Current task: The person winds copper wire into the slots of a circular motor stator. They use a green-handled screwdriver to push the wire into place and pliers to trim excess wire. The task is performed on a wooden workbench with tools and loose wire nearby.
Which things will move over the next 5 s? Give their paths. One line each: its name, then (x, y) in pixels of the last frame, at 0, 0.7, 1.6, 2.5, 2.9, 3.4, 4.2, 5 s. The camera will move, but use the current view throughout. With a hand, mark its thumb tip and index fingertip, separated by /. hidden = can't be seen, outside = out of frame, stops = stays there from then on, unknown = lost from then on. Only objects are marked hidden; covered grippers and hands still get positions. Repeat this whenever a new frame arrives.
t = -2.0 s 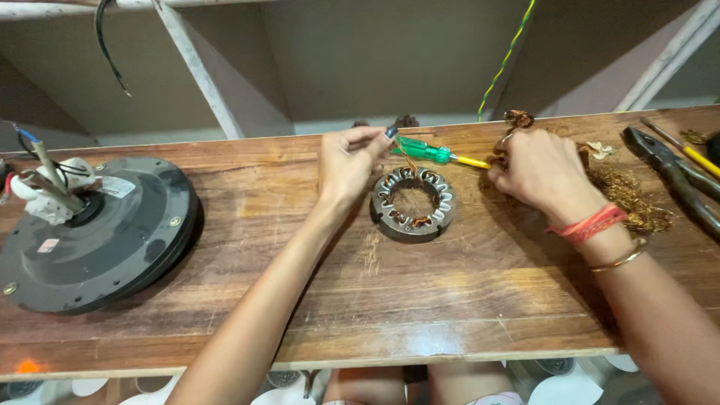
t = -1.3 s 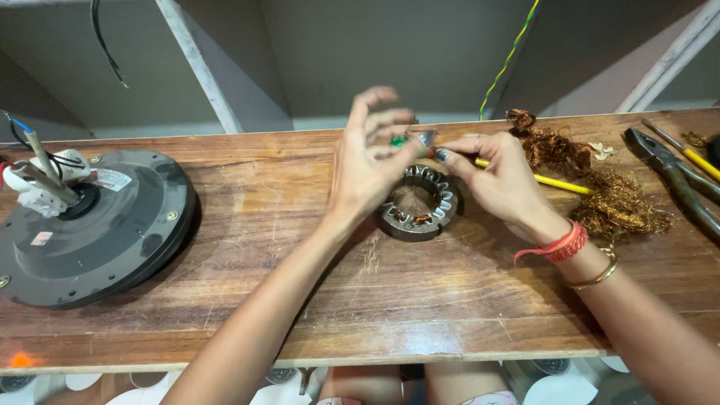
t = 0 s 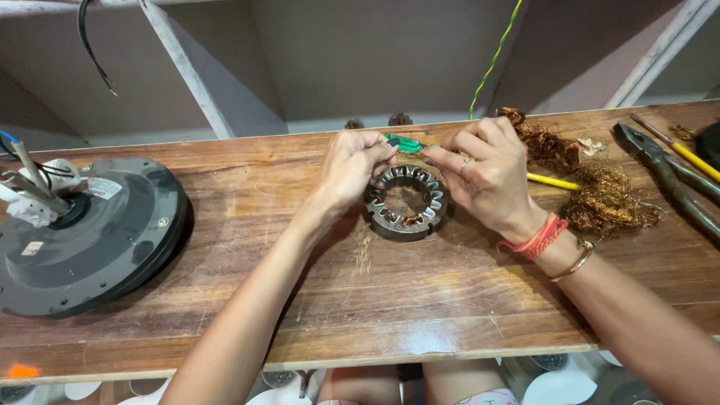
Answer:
short bundle of copper wire strands: (409, 151) (408, 150) (413, 156) (429, 148) (448, 149) (424, 164) (431, 156) (421, 134)
left hand: (395, 146)/(396, 163) (382, 145)/(391, 140) (384, 153)/(394, 141) (401, 155)/(404, 145) (422, 175)/(430, 161) (408, 159)/(415, 147) (408, 171)/(412, 164) (386, 138)/(389, 131)
right hand: (439, 161)/(427, 151) (440, 158)/(431, 148) (431, 160)/(421, 142) (449, 148)/(441, 136) (446, 139)/(433, 135) (435, 172)/(426, 173) (451, 135)/(445, 130) (447, 135)/(439, 132)

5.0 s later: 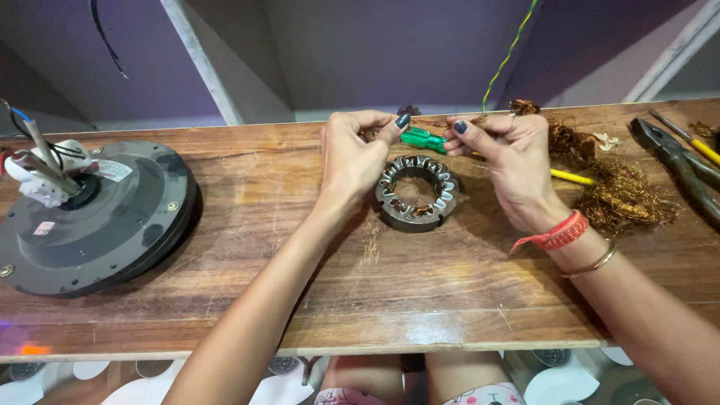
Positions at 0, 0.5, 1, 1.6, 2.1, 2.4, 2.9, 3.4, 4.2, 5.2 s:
short bundle of copper wire strands: (433, 124) (429, 141) (449, 135) (446, 164) (445, 178) (443, 179) (438, 179) (439, 181) (437, 179) (429, 136)
left hand: (398, 127)/(401, 120) (407, 138)/(411, 128) (434, 138)/(431, 86) (429, 169)/(435, 158) (429, 187)/(438, 176) (426, 188)/(438, 174) (427, 193)/(436, 180) (421, 181)/(448, 140) (427, 187)/(446, 154) (404, 151)/(425, 130)
right hand: (461, 125)/(452, 122) (458, 156)/(437, 138) (454, 153)/(444, 136) (465, 157)/(453, 147) (461, 173)/(448, 163) (461, 180)/(450, 169) (450, 183)/(439, 172) (454, 187)/(434, 171) (461, 189)/(426, 170) (482, 122)/(456, 114)

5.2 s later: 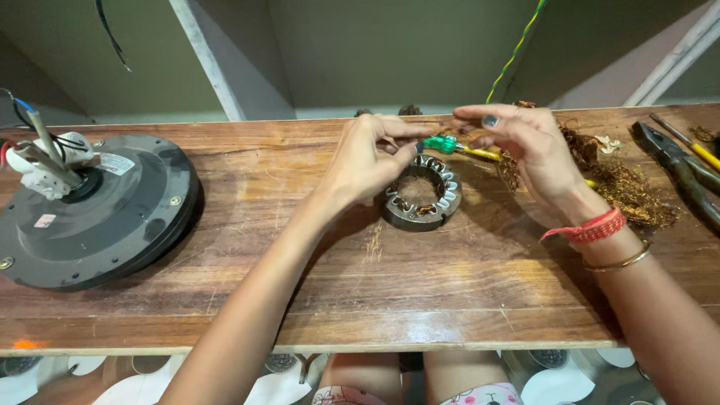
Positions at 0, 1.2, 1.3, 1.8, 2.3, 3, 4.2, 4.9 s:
ring-shaped metal motor stator: (420, 192) (420, 192) (420, 192) (420, 192) (420, 192) (420, 192) (413, 177) (417, 177)
short bundle of copper wire strands: (433, 135) (432, 137) (435, 148) (434, 150) (436, 156) (444, 161) hidden hidden
left hand: (408, 149)/(429, 128) (420, 152)/(426, 123) (422, 153)/(428, 136) (417, 145)/(421, 156) (411, 142)/(416, 141) (438, 157)/(439, 141) (390, 222)/(429, 112) (390, 221)/(423, 115)
right hand: (487, 122)/(461, 113) (455, 148)/(451, 139) (451, 156)/(447, 145) (457, 159)/(451, 153) (462, 172)/(448, 168) (456, 162)/(448, 147) (449, 196)/(436, 181) (452, 213)/(433, 187)

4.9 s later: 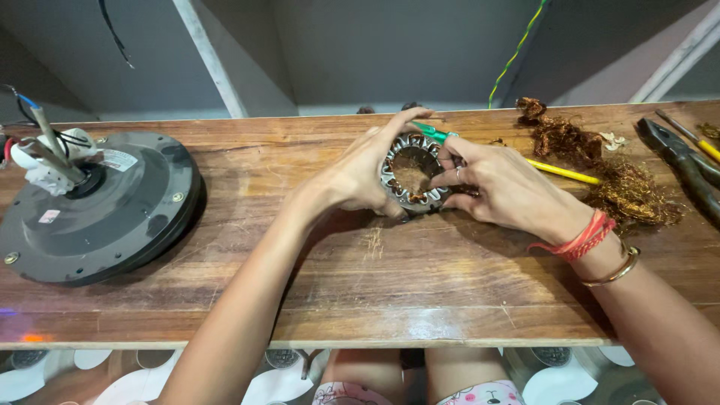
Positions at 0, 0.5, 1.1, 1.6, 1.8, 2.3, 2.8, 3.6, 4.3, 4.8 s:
ring-shaped metal motor stator: (416, 173) (408, 166) (407, 155) (411, 147) (410, 150) (414, 155) stops
left hand: (390, 218)/(423, 111) (387, 206)/(406, 88) (385, 192)/(372, 78) (387, 188)/(397, 104) (394, 193)/(403, 100) (407, 202)/(408, 113) (411, 203)/(416, 117) stops
right hand: (452, 210)/(433, 184) (441, 208)/(428, 178) (444, 193)/(422, 171) (433, 194)/(421, 165) (433, 196)/(420, 169) (434, 201)/(424, 167) (457, 209)/(439, 196) (467, 186)/(429, 175) (441, 188)/(421, 167) (437, 184)/(424, 158)

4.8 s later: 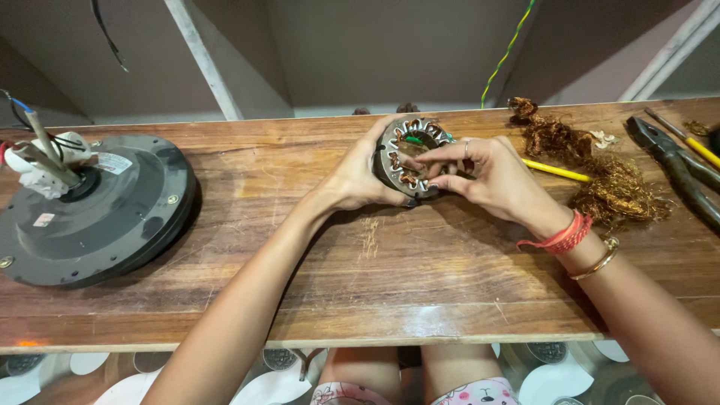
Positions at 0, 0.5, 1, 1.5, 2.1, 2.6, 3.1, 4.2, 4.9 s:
ring-shaped metal motor stator: (414, 158) (412, 157) (411, 169) (419, 169) (425, 173) (423, 182) stops
dark combination pliers: (676, 162) (676, 162) (676, 162) (693, 169) (686, 170) (633, 96) (515, 140) (521, 143) (515, 153)
left hand: (408, 204)/(414, 117) (410, 198)/(407, 127) (404, 215)/(387, 138) (417, 216)/(407, 121) (433, 196)/(414, 111) (424, 228)/(409, 119) (421, 231)/(416, 114) (415, 229)/(421, 113) (414, 230)/(423, 117)
right hand: (433, 183)/(420, 158) (439, 195)/(435, 181) (439, 203)/(431, 186) (682, 181)/(698, 167) (662, 185)/(683, 176) (600, 134)/(617, 95) (503, 167)/(484, 116) (515, 168)/(489, 117) (516, 178)/(486, 131)

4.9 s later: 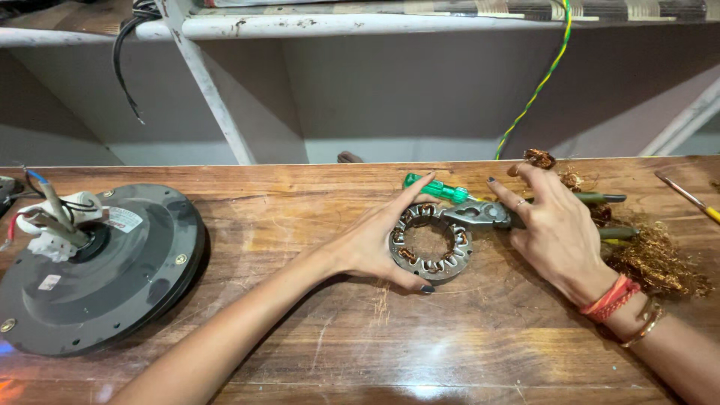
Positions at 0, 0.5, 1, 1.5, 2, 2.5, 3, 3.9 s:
left hand: (420, 289)/(431, 171) (435, 289)/(418, 169) (423, 299)/(417, 169) (413, 296)/(433, 175) (414, 295)/(434, 178) (418, 300)/(435, 177) (414, 293)/(430, 171) (422, 300)/(427, 177)

